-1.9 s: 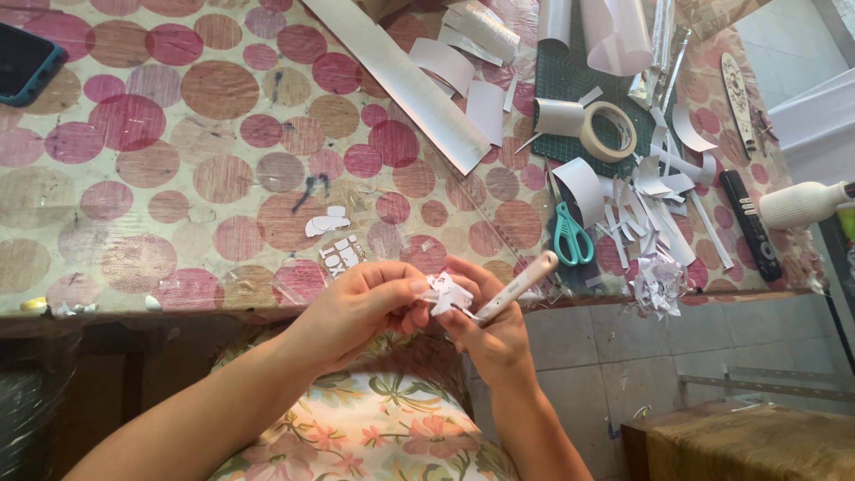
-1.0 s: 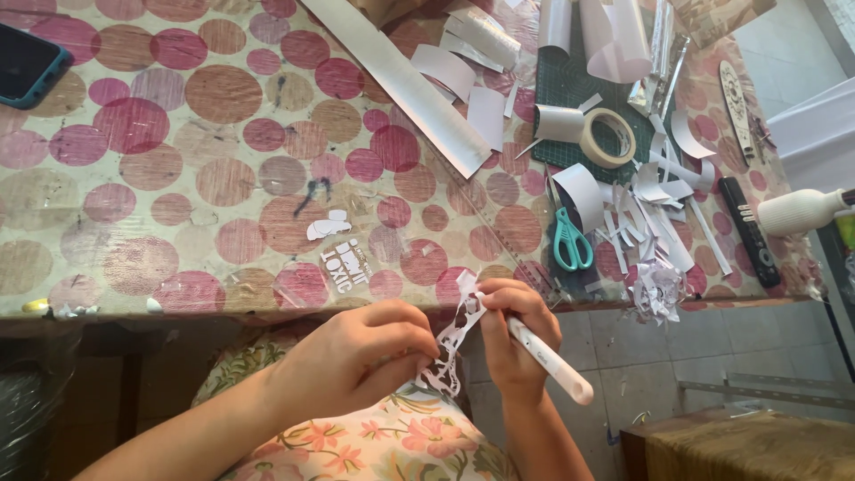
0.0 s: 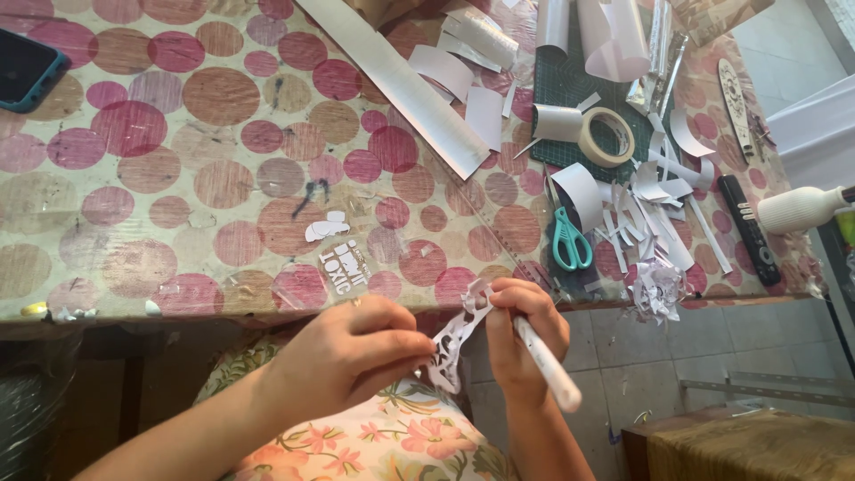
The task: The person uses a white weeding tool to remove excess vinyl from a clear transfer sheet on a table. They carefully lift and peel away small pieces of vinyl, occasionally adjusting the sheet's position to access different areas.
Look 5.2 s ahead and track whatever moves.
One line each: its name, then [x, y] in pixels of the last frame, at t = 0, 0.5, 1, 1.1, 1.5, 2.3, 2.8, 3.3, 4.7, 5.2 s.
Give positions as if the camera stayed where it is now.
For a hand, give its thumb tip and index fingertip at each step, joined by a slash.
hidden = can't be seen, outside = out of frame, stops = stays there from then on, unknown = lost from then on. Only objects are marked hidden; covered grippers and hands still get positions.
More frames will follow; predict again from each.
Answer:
white weeding tool: [542, 357] [520, 378] [512, 396] [512, 397] [478, 417] [558, 349] [561, 334] [575, 320] [577, 343] [579, 331]
white vinyl scrap with letter cutouts: [457, 334] [460, 303] [452, 314] [448, 319] [448, 330] [449, 353] [449, 357] [451, 332] [461, 325] [455, 333]
left hand: [422, 365]/[432, 346] [434, 336]/[445, 323] [444, 314]/[447, 299] [445, 313]/[447, 300] [451, 320]/[441, 312] [443, 322]/[438, 322] [441, 330]/[432, 336] [430, 333]/[422, 341] [449, 327]/[445, 334] [450, 316]/[446, 330]
right hand: [499, 301]/[498, 304] [486, 312]/[481, 312] [461, 322]/[473, 327] [458, 323]/[472, 327] [450, 322]/[459, 328] [466, 328]/[482, 328] [467, 329]/[485, 325] [483, 323]/[496, 317] [484, 319]/[506, 320] [485, 322]/[503, 321]

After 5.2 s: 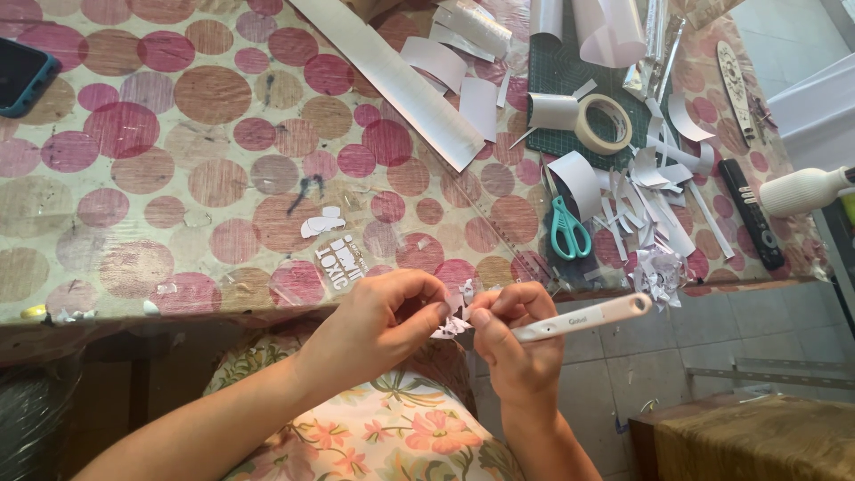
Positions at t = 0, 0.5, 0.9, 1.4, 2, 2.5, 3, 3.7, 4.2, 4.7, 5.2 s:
white weeding tool: [577, 319] [568, 289] [567, 294] [531, 291] [542, 332] [544, 322] [547, 323] [514, 409] [445, 407] [441, 404] [473, 394]
white vinyl scrap with letter cutouts: [453, 325] [460, 308] [459, 306] [447, 317] [443, 319] [451, 326] [447, 315] [440, 308] [441, 309] [444, 311] [442, 321]
left hand: [447, 308]/[443, 322] [445, 309]/[438, 327] [442, 308]/[444, 322] [435, 321]/[435, 328] [432, 314]/[432, 327] [436, 309]/[444, 322] [461, 338]/[459, 328] [444, 323]/[439, 324] [445, 324]/[435, 311] [445, 326]/[430, 318] [444, 332]/[436, 321]
right hand: [483, 313]/[501, 312] [486, 302]/[492, 297] [487, 302]/[490, 298] [470, 300]/[452, 290] [455, 306]/[454, 300] [466, 299]/[463, 297] [469, 297]/[463, 298] [464, 316]/[463, 309] [451, 320]/[446, 310] [454, 321]/[450, 315] [457, 324]/[461, 320]

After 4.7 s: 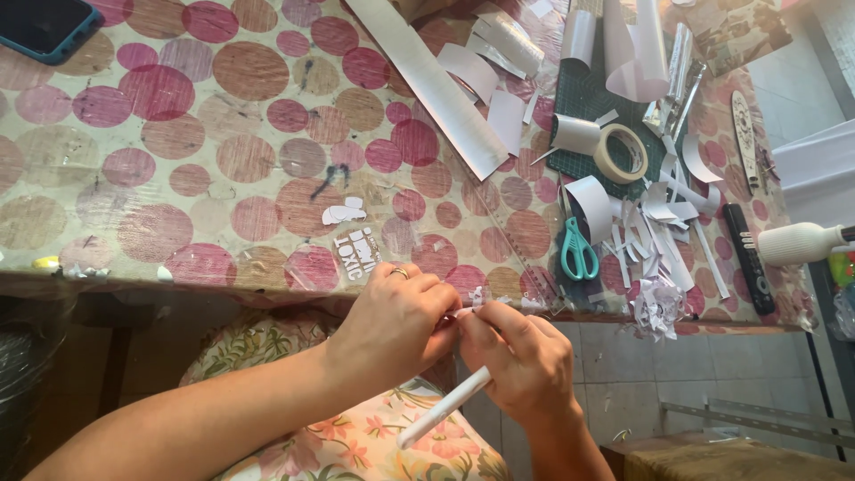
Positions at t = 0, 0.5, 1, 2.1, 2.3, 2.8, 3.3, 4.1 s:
white weeding tool: [449, 404] [481, 398] [581, 347] [556, 287] [558, 286] [550, 278] [535, 257] [510, 222]
white vinyl scrap with letter cutouts: [460, 313] [455, 323] [450, 319] [251, 169] [254, 182] [181, 150] [210, 185] [212, 170]
thin white vinyl strand: hidden hidden [493, 307] [470, 307] [473, 306] [465, 293] [456, 278] [431, 249]
left hand: [458, 327]/[443, 318] [455, 333]/[448, 321] [448, 331]/[445, 319] [222, 194]/[221, 177] [249, 224]/[231, 192] [204, 196]/[190, 176] [191, 179]/[183, 173] [196, 165]/[193, 179]
right hand: [469, 323]/[467, 316] [471, 327]/[476, 323] [503, 320]/[501, 321] [487, 304]/[469, 297] [489, 303]/[471, 294] [484, 298]/[466, 287] [470, 281]/[454, 272] [445, 253]/[432, 247]

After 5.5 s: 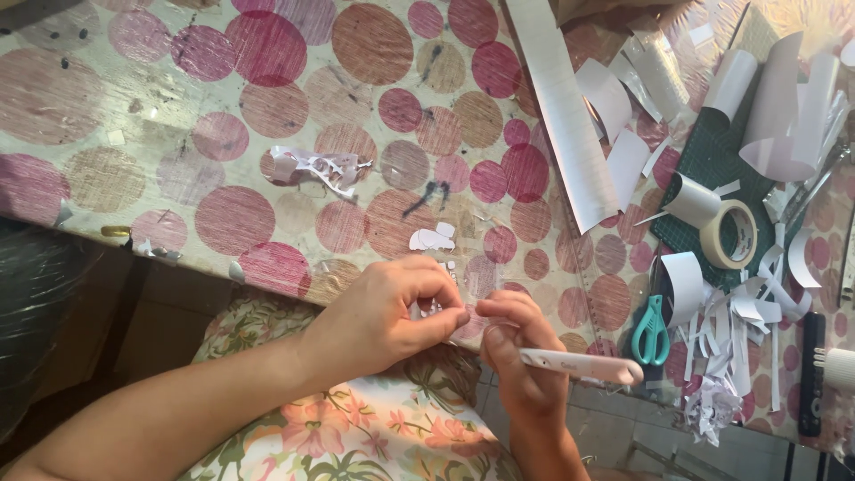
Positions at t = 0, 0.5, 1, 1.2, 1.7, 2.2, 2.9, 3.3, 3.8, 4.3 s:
white weeding tool: [577, 365] [494, 425] [548, 387] [554, 355] [559, 337] [579, 335] [561, 372] [475, 429] [477, 426] [454, 441]
thin white vinyl strand: hidden hidden hidden hidden hidden hidden [479, 307] [469, 326] [463, 322] hidden
left hand: [465, 317]/[454, 326] [471, 312]/[459, 326] [470, 309]/[457, 324] [472, 311]/[460, 328] [469, 305]/[466, 315] [470, 312]/[468, 317] [446, 317]/[475, 304] [449, 321]/[459, 319] [459, 334]/[452, 324] [461, 332]/[451, 341]
right hand: [488, 330]/[481, 312] [464, 327]/[473, 328] [480, 332]/[489, 324] [464, 325]/[493, 320] [467, 320]/[494, 313] [495, 314]/[499, 306] [479, 317]/[495, 307] [476, 327]/[504, 344] [475, 322]/[482, 319] [469, 331]/[471, 330]

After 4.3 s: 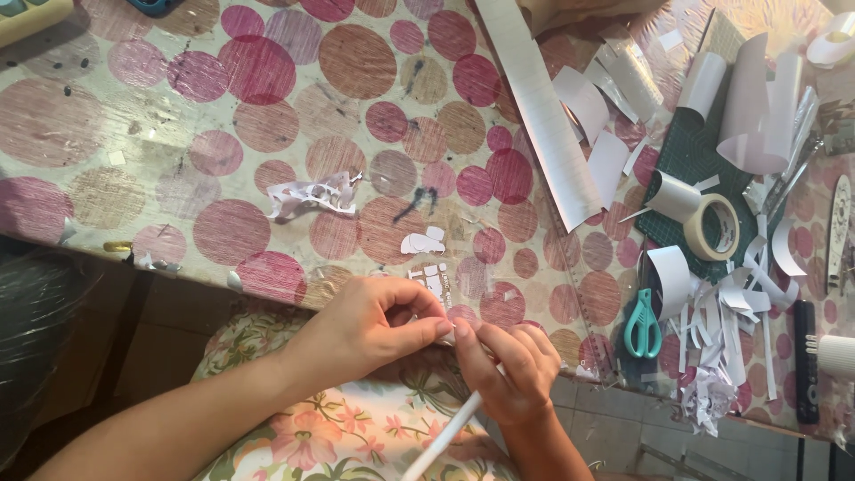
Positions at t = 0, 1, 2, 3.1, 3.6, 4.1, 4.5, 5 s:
white weeding tool: [448, 433] [542, 310] [475, 237] [456, 234] [462, 233] [482, 214] [503, 196] [474, 198]
thin white vinyl strand: hidden hidden hidden hidden hidden hidden [449, 254] [425, 264]
left hand: [450, 327]/[441, 337] [429, 314]/[424, 321] [380, 300]/[398, 268] [369, 314]/[401, 281] [368, 311]/[400, 279] [368, 306]/[398, 284] stops
right hand: [458, 327]/[460, 325] [448, 315]/[484, 299] [421, 262]/[446, 242] [415, 262]/[439, 245] [415, 266]/[440, 247] [426, 268]/[450, 234] [450, 258]/[483, 219] [434, 264]/[461, 210]

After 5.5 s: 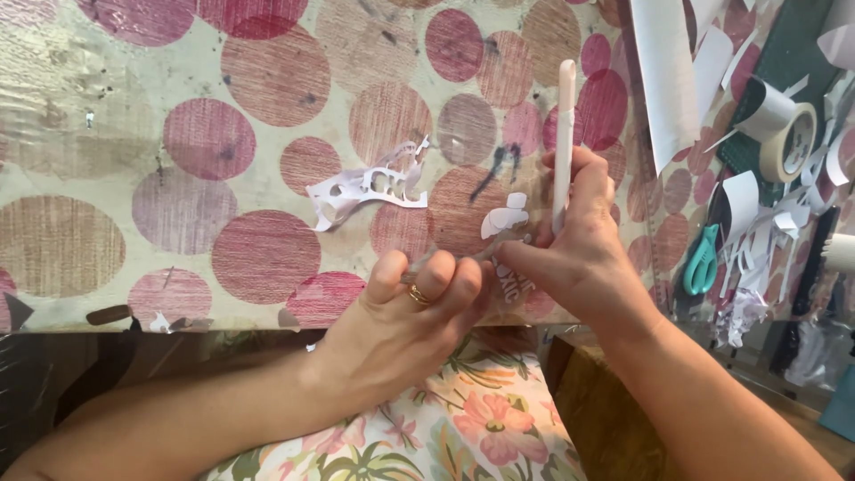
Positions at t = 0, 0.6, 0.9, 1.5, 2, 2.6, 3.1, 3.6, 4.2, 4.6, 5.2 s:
white weeding tool: [562, 150] [555, 149] [552, 145] [548, 145] [627, 153] [578, 276] [498, 317] [507, 307] [735, 268] [651, 274] [611, 316]
left hand: [444, 313]/[478, 279] [432, 311]/[478, 276] [433, 315]/[476, 279] [447, 315]/[486, 285] [444, 309]/[483, 276] [444, 305]/[486, 270] [450, 308]/[489, 272] [454, 300]/[491, 264] [444, 306]/[483, 274] stops
right hand: [511, 252]/[546, 173] [500, 247]/[539, 172] [502, 245]/[539, 167] [499, 246]/[544, 167] [562, 227]/[593, 169] [554, 267]/[560, 252] [522, 286]/[511, 248] [537, 268]/[516, 239] [685, 252]/[632, 216] [567, 254]/[580, 251] [539, 288]/[559, 270]

